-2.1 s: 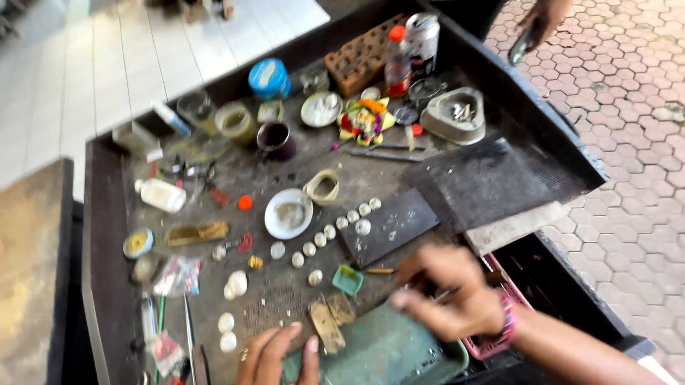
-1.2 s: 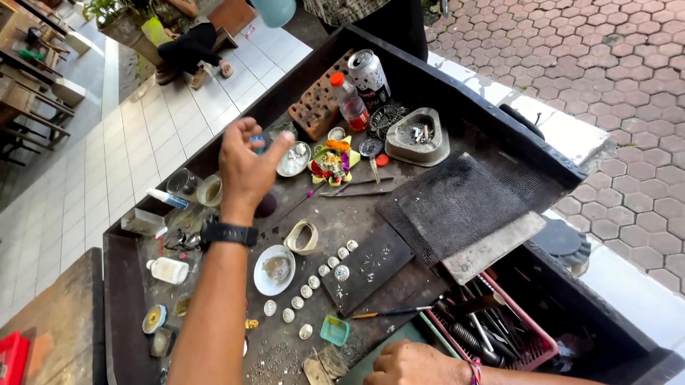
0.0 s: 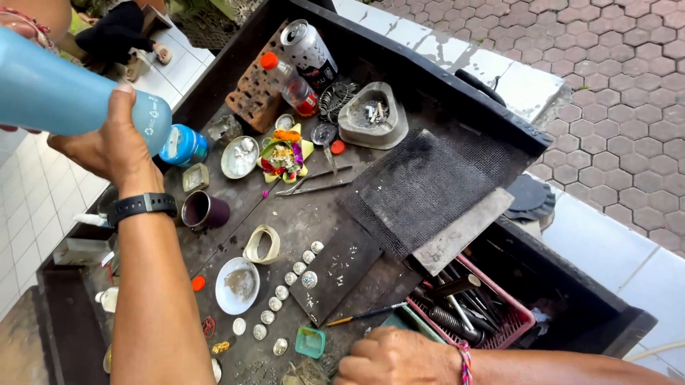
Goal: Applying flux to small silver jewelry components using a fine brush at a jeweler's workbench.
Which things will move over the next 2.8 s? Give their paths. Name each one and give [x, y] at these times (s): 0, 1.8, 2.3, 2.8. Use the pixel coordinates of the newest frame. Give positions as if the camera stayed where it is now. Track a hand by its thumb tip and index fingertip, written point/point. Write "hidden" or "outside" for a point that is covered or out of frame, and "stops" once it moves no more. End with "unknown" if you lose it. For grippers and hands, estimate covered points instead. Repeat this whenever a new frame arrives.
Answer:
light blue water bottle: [77, 98] outside outside outside
right hand: [348, 382]/[357, 376] outside outside outside

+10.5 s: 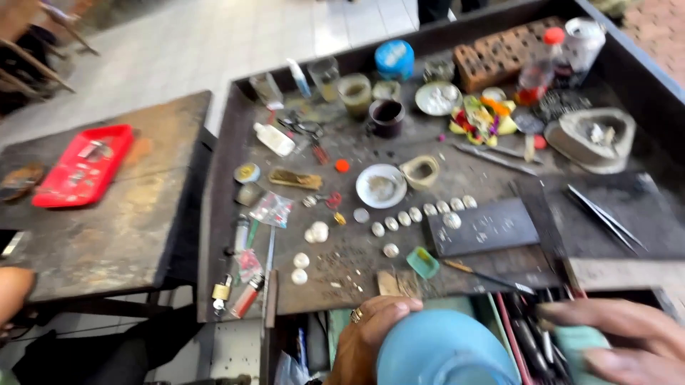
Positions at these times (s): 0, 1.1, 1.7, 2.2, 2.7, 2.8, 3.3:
light blue water bottle: [444, 353] [450, 379] [444, 379] outside outside outside [458, 380]
grey-green bottle cap: [583, 351] [511, 378] [489, 374] [509, 357] outside outside [502, 380]
left hand: [411, 356]/[403, 310] outside/[435, 348] outside/[430, 347] unknown
right hand: [599, 358]/[553, 311] outside/[490, 351] outside/[455, 345] outside/[488, 321] outside/[542, 361] outside/[549, 370] [518, 383]/[483, 341]

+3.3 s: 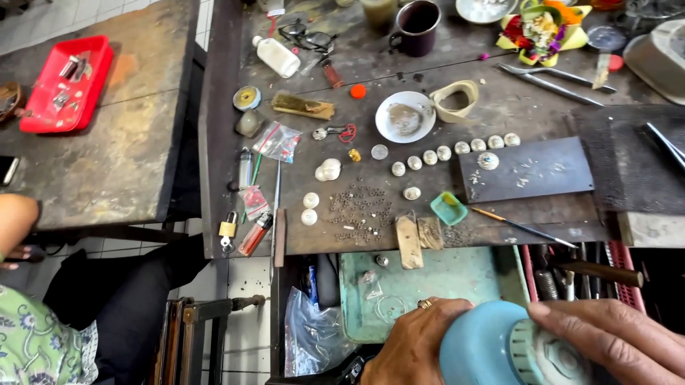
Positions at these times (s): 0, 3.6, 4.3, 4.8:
light blue water bottle: [490, 346] [240, 12] [265, 35] [265, 35]
left hand: outside/[474, 304] [261, 11]/outside [333, 161]/[312, 129] [392, 259]/[389, 264]
right hand: [573, 363]/[529, 308] [577, 339]/[602, 321] [585, 345]/[606, 329] [529, 250]/[541, 230]

